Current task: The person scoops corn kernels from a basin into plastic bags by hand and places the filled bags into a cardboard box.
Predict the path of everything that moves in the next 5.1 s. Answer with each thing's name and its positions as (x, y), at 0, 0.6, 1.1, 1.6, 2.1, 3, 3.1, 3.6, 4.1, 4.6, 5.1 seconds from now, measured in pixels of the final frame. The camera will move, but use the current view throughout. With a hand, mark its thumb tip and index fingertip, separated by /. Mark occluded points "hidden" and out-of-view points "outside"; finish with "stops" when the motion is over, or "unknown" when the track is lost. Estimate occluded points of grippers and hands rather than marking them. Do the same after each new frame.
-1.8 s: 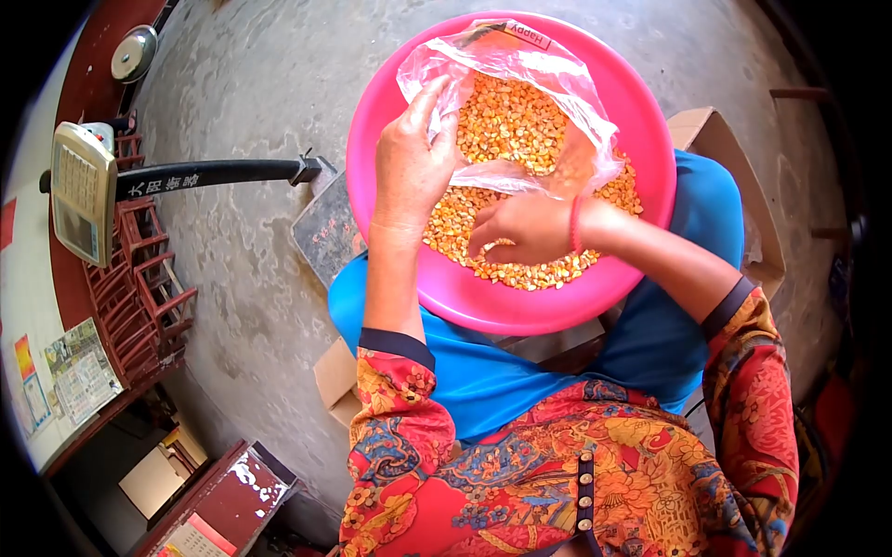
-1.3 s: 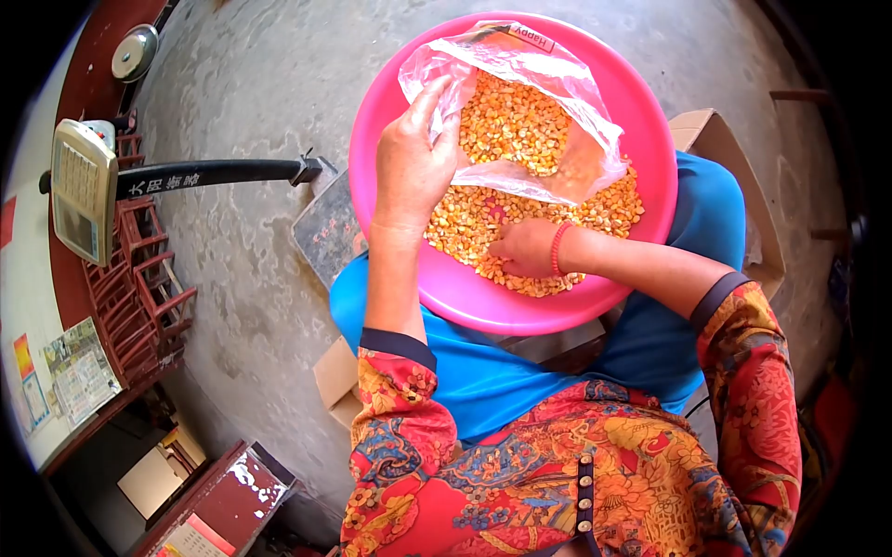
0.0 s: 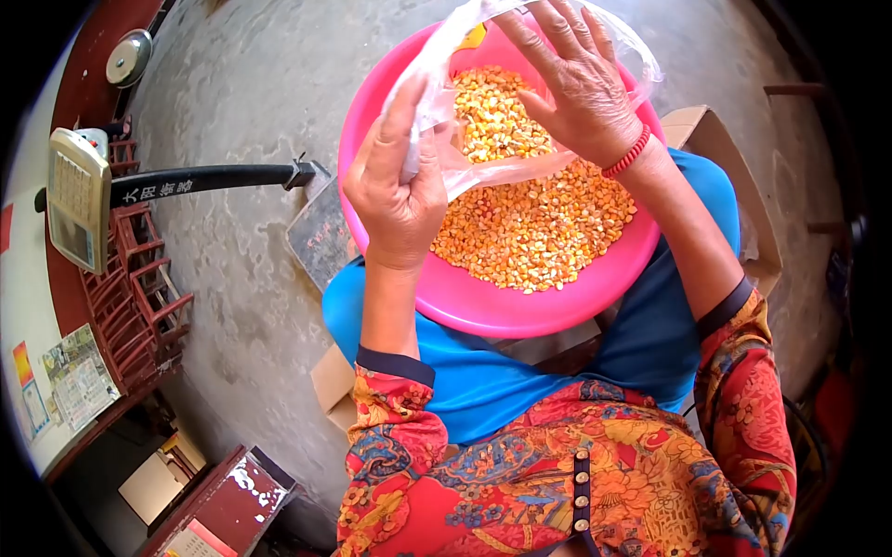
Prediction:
clear printed plastic bag of corn: (507, 100) (518, 111) (513, 113) (521, 102) (489, 114) (518, 305) (496, 267) (263, 313) (281, 318) (343, 288) (343, 294)
left hand: (416, 134)/(417, 76) (449, 125)/(441, 86) (444, 124)/(433, 85) (447, 122)/(440, 85) (392, 117)/(375, 90) (505, 267)/(507, 253) (464, 246)/(481, 243) (144, 384)/(148, 357) (225, 326)/(230, 313) (333, 313)/(328, 304) (440, 344)/(434, 339)
right hand: (531, 95)/(496, 14) (485, 246)/(465, 231) (491, 279)/(496, 273) (486, 123)/(476, 118) (566, 101)/(581, 112) (517, 351)/(471, 341) (541, 301)/(503, 280) (573, 186)/(556, 180) (555, 195)/(541, 193) (550, 203)/(538, 199) (547, 209)/(536, 207)

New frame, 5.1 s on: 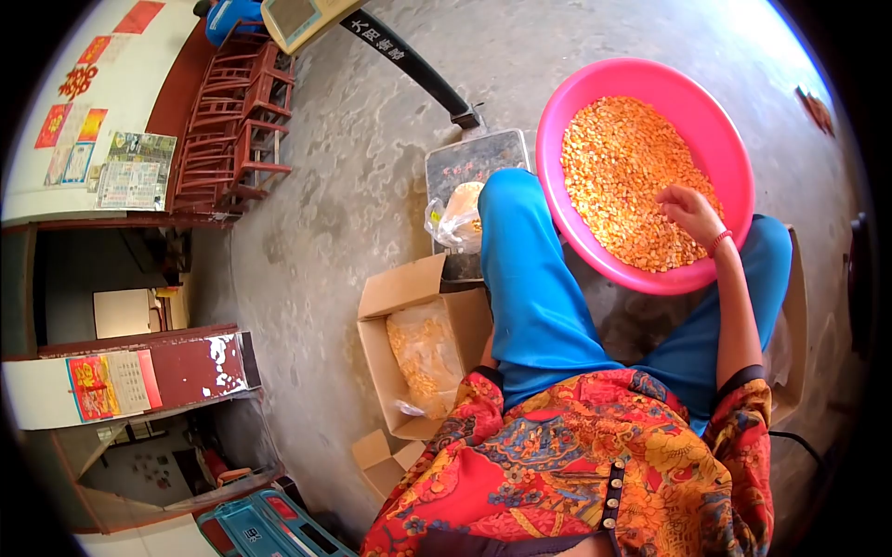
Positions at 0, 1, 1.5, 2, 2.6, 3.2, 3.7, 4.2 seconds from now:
clear printed plastic bag of corn: (460, 216) (444, 213) (398, 157) (635, 162) (664, 162) (649, 176) (670, 190) (639, 214)
left hand: (513, 304)/(509, 298) (419, 212)/(423, 210) (307, 116)/(323, 106) (603, 95)/(612, 102) (616, 144)/(618, 140) (614, 128)/(626, 131) (665, 157)/(673, 150) (615, 151)/(622, 135)
right hand: (666, 208)/(659, 204) (669, 209)/(664, 203) (668, 203)/(660, 197) (691, 177)/(689, 155) (739, 163)/(743, 144) (650, 179)/(651, 166) (618, 179)/(604, 174) (651, 145)/(638, 153)

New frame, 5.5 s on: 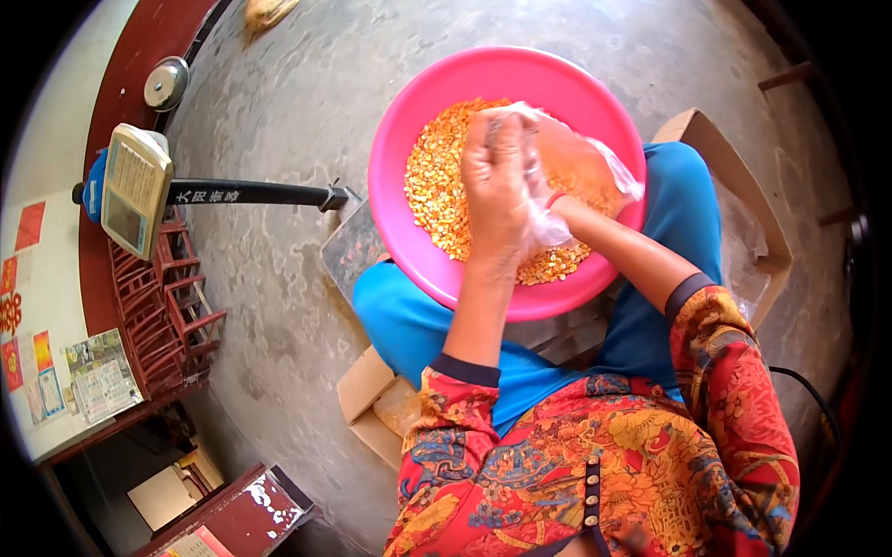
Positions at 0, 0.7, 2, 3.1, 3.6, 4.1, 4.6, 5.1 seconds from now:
clear printed plastic bag of corn: (564, 178) (497, 206) (496, 209) (522, 225) (504, 234) (478, 223) (470, 217) (420, 234)
left hand: (511, 115)/(532, 125) (416, 154)/(421, 151) (397, 207)/(402, 210) (502, 212)/(446, 136) (489, 187)/(488, 174) (418, 188)/(443, 199) (524, 208)/(491, 169) (436, 186)/(462, 182)
right hand: (495, 210)/(494, 203) (479, 181)/(467, 183) (540, 132)/(556, 146) (484, 193)/(480, 179) (482, 212)/(440, 192) (521, 203)/(487, 160) (509, 185)/(508, 182) (522, 147)/(514, 145)

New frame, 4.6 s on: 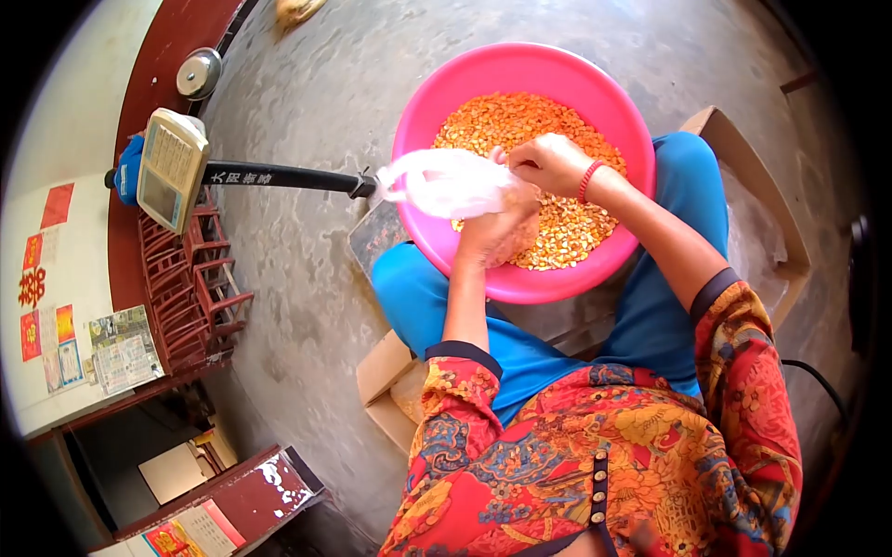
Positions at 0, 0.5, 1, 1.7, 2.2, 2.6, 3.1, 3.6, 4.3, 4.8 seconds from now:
clear printed plastic bag of corn: (481, 199) (432, 210) (303, 380) (404, 452) (411, 395) (414, 390) (414, 390) hidden hidden hidden
clear plain plastic bag: hidden hidden hidden hidden hidden hidden hidden (737, 236) (730, 223) (618, 123)
left hand: (534, 193)/(505, 157) (449, 168)/(475, 167) (279, 366)/(294, 363) (377, 457)/(382, 454) (436, 377)/(428, 373) (440, 372)/(449, 366) (440, 375)/(445, 376) (353, 253)/(352, 241) (471, 195)/(476, 186) (495, 177)/(455, 103)
right hand: (521, 172)/(521, 169) (533, 136)/(526, 134) (553, 128)/(543, 127) (575, 123)/(566, 123) (582, 136)/(577, 138) (570, 162)/(567, 162) (556, 155)/(548, 153) (746, 149)/(742, 144) (736, 217)/(735, 208) (599, 87)/(565, 70)

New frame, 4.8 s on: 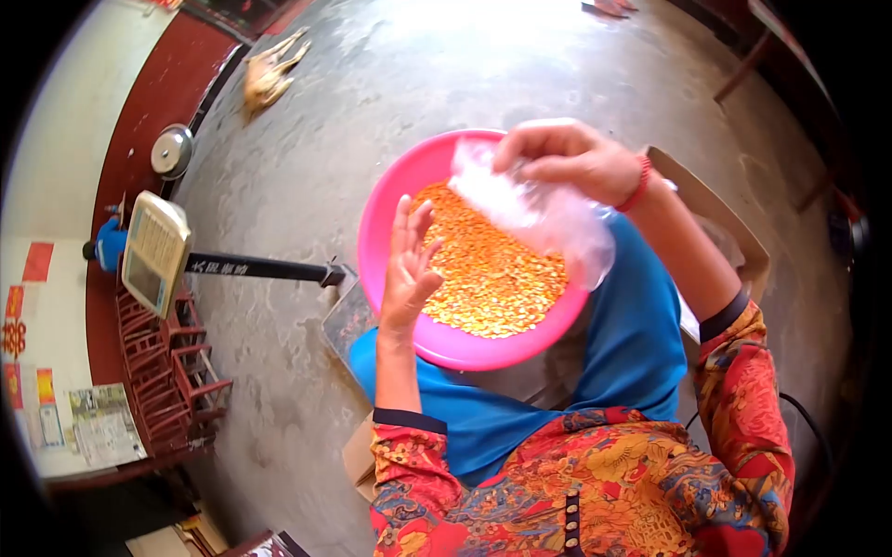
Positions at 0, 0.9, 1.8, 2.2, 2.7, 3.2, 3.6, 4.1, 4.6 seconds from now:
clear plain plastic bag: (537, 209) (461, 226) (453, 218) (430, 237) (424, 235) (444, 234) (476, 252) (459, 271) (448, 265)
left hand: (447, 264)/(408, 201) (429, 241)/(436, 226) (342, 242)/(339, 239) (444, 237)/(438, 227) (396, 238)/(401, 217) (402, 241)/(375, 216) (392, 237)/(385, 233) (395, 249)/(393, 240) (399, 251)/(396, 241)
right hand: (522, 176)/(494, 166) (455, 186)/(448, 180) (477, 155)/(478, 165) (447, 197)/(438, 206) (443, 240)/(428, 214) (462, 180)/(455, 188) (461, 193)/(453, 197) (452, 234)/(448, 228) (452, 226)/(444, 230)

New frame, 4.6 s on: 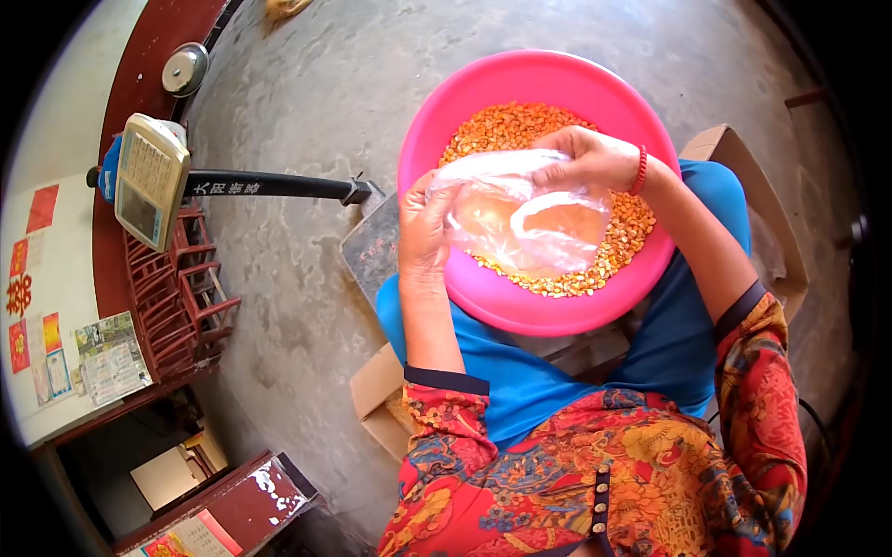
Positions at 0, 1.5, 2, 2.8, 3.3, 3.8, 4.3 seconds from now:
clear plain plastic bag: (521, 212) (476, 184) (506, 193) (545, 196) (554, 247) (543, 228) (545, 231)
left hand: (458, 183)/(455, 170) (445, 187)/(440, 198) (456, 188)/(453, 171) (488, 205)/(477, 192) (483, 196)/(486, 181) (473, 192)/(467, 187) (489, 196)/(483, 197)
right hand: (535, 165)/(519, 167) (528, 197)/(535, 192) (541, 160)/(525, 151) (523, 247)/(505, 225) (516, 219)/(519, 222) (567, 272)/(541, 262) (553, 188)/(549, 178)

